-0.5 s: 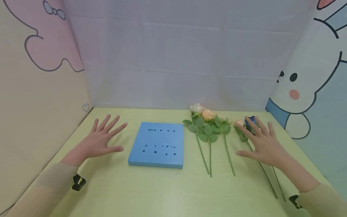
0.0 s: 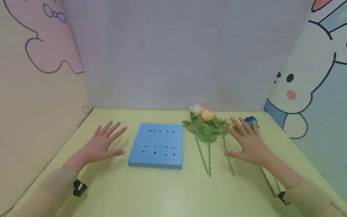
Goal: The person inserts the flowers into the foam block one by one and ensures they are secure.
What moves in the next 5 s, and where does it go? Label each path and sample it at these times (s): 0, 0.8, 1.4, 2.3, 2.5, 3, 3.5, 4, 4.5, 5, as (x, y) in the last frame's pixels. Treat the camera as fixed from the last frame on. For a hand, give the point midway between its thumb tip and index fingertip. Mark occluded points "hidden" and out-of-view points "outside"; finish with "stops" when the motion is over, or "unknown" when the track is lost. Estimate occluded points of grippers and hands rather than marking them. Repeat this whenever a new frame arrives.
pale pink rose: (195, 130) (195, 130) (195, 130) (195, 130) (195, 130) (195, 130) (193, 130) (190, 130) (192, 128) (190, 112)
left hand: (124, 140) (128, 144) (132, 145) (135, 149) stops
right hand: (224, 139) (207, 141) (201, 141) (197, 141) (196, 141) (195, 143) (194, 145) (192, 144) (192, 141) (189, 131)

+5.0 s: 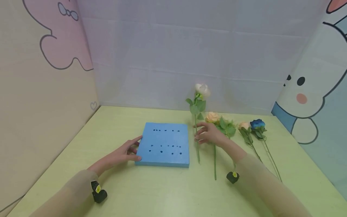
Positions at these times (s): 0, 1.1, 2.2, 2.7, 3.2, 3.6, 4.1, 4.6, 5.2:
pale pink rose: (196, 112) (174, 79) (158, 83) (156, 86) (157, 85) (155, 86) stops
right hand: (194, 131) (170, 107) (154, 111) (154, 113) (154, 114) (153, 116) stops

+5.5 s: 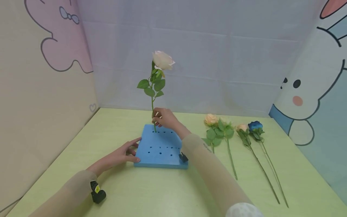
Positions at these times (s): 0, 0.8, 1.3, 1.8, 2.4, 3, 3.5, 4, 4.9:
right hand: (152, 119) (151, 119) (154, 115) (163, 114) (184, 115) (203, 122) (211, 132) (213, 140) (213, 150)

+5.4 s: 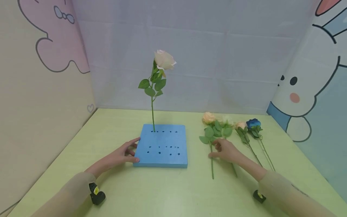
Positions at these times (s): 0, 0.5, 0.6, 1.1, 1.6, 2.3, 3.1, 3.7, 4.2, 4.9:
peach rose with light green leaves: (210, 140) (205, 139) (204, 139) (197, 138) (195, 138) (193, 138) (193, 124) (189, 107) (186, 95) (184, 90)
right hand: (210, 150) (204, 151) (203, 150) (201, 148) (199, 148) (198, 148) (197, 138) (192, 128) (185, 119) (180, 113)

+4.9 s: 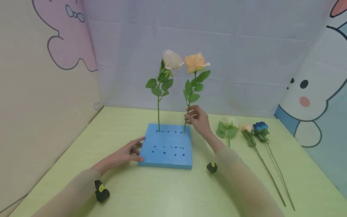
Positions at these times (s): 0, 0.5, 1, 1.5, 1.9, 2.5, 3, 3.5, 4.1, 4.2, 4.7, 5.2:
peach rose with light green leaves: (192, 91) (190, 92) (189, 93) (188, 92) (187, 93) (186, 95) stops

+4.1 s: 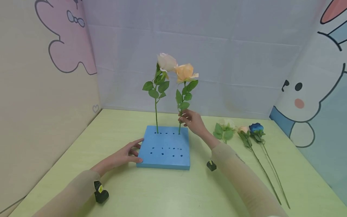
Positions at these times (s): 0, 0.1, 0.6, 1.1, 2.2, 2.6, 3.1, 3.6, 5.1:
right hand: (178, 117) (178, 117) (179, 117) (179, 117) (190, 119) (197, 120) (208, 123) (220, 130) (225, 153)

